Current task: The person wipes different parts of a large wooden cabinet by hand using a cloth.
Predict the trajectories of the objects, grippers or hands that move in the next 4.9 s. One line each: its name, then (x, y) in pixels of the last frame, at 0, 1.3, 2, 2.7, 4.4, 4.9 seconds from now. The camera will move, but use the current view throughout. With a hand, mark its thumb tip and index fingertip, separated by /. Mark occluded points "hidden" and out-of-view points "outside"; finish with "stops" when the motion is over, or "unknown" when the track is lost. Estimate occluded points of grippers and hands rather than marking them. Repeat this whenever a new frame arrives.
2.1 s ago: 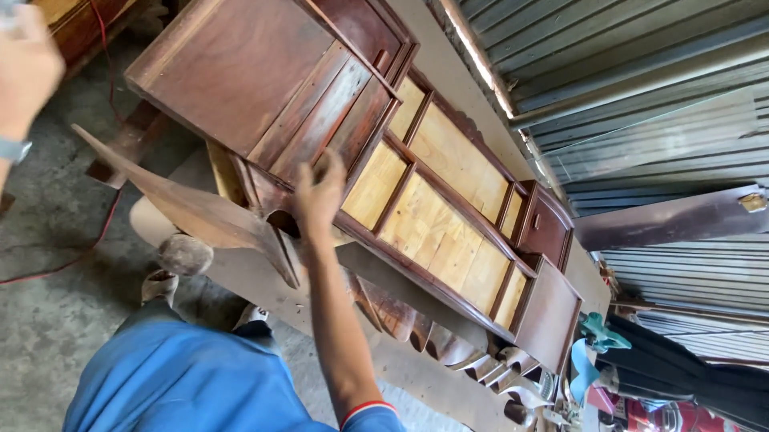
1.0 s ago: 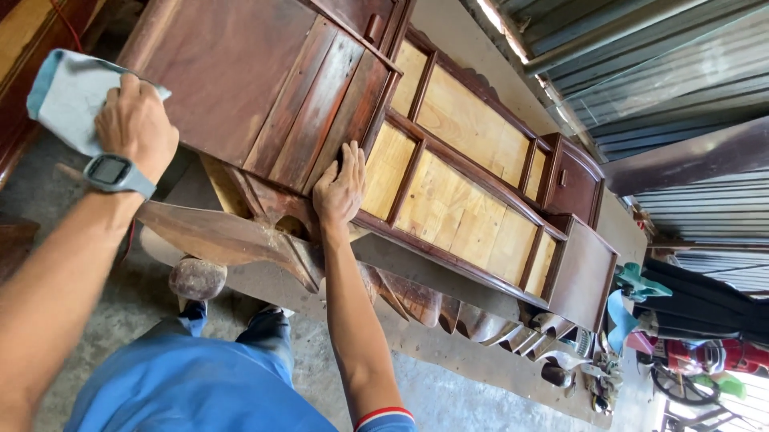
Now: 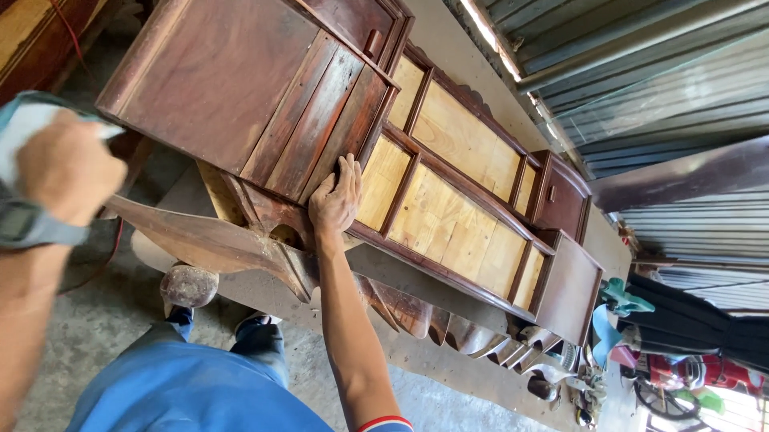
pale blue-white folded cloth: (36, 130) (94, 53) (99, 23) (67, 53) hidden (185, 51)
left hand: (102, 146)/(97, 136) (105, 89)/(131, 71) (125, 96)/(147, 63) (100, 102)/(119, 73) (216, 0)/outside (183, 78)/(191, 40)

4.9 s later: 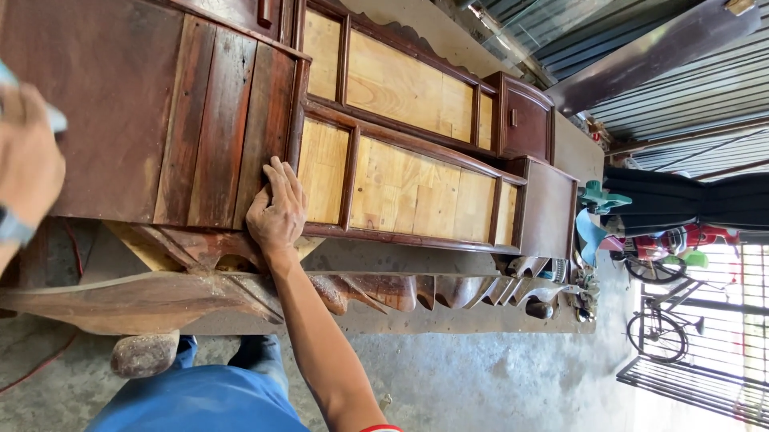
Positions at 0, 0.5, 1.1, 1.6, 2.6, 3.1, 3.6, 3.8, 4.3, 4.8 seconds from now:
pale blue-white folded cloth: (24, 102) (29, 190) (184, 156) (204, 105) (181, 235) (259, 137) (239, 54) (212, 198) (202, 203) (209, 146)
left hand: (39, 134)/(24, 87) (75, 219)/(94, 179) (192, 192)/(222, 167) (202, 146)/(244, 127) (148, 232)/(154, 229) (190, 213)/(137, 162) (180, 209)/(130, 167) (185, 225)/(137, 176) (191, 232)/(152, 192) (191, 235)/(156, 178)
right hand: (266, 193)/(267, 166) (268, 196)/(266, 168) (269, 195)/(270, 168) (268, 195)/(269, 171) (272, 207)/(246, 176) (268, 188)/(251, 138) (247, 98)/(215, 71) (258, 203)/(197, 204) (224, 233)/(192, 208) (241, 163)/(207, 157)

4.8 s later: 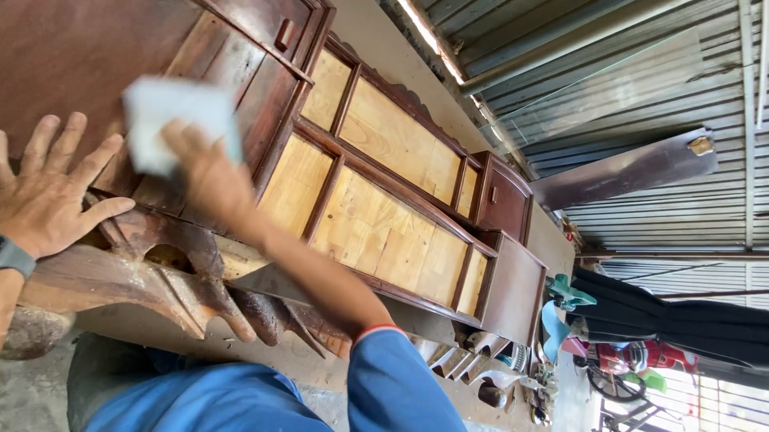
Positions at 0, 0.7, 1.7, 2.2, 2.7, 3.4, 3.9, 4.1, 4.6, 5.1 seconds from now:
pale blue-white folded cloth: (180, 122) (243, 67) (253, 69) (261, 71) (248, 81) (237, 117) (205, 162) (220, 130) (161, 170) (121, 175)
left hand: (127, 205)/(111, 136) (135, 203)/(121, 141) (118, 209)/(93, 132) unknown
right hand: (209, 150)/(174, 131) (261, 127)/(223, 89) (260, 132)/(228, 80) (244, 119)/(244, 70) (237, 139)/(259, 95) (253, 166)/(259, 117) (226, 217)/(227, 172) (231, 190)/(243, 140) (164, 227)/(182, 182) (169, 224)/(146, 181)

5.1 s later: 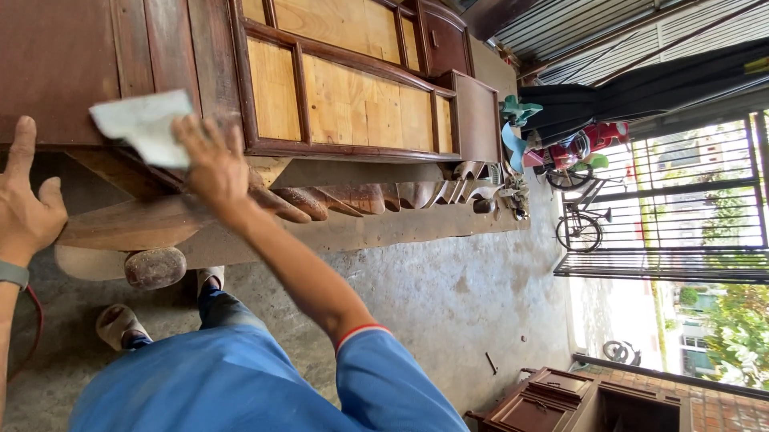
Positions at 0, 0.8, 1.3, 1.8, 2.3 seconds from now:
pale blue-white folded cloth: (149, 126) (164, 114) (171, 56) (112, 28) (161, 10)
right hand: (207, 156)/(173, 122) (217, 145)/(193, 108) (206, 114)/(194, 76) (175, 83)/(139, 48) (191, 72)/(173, 36)

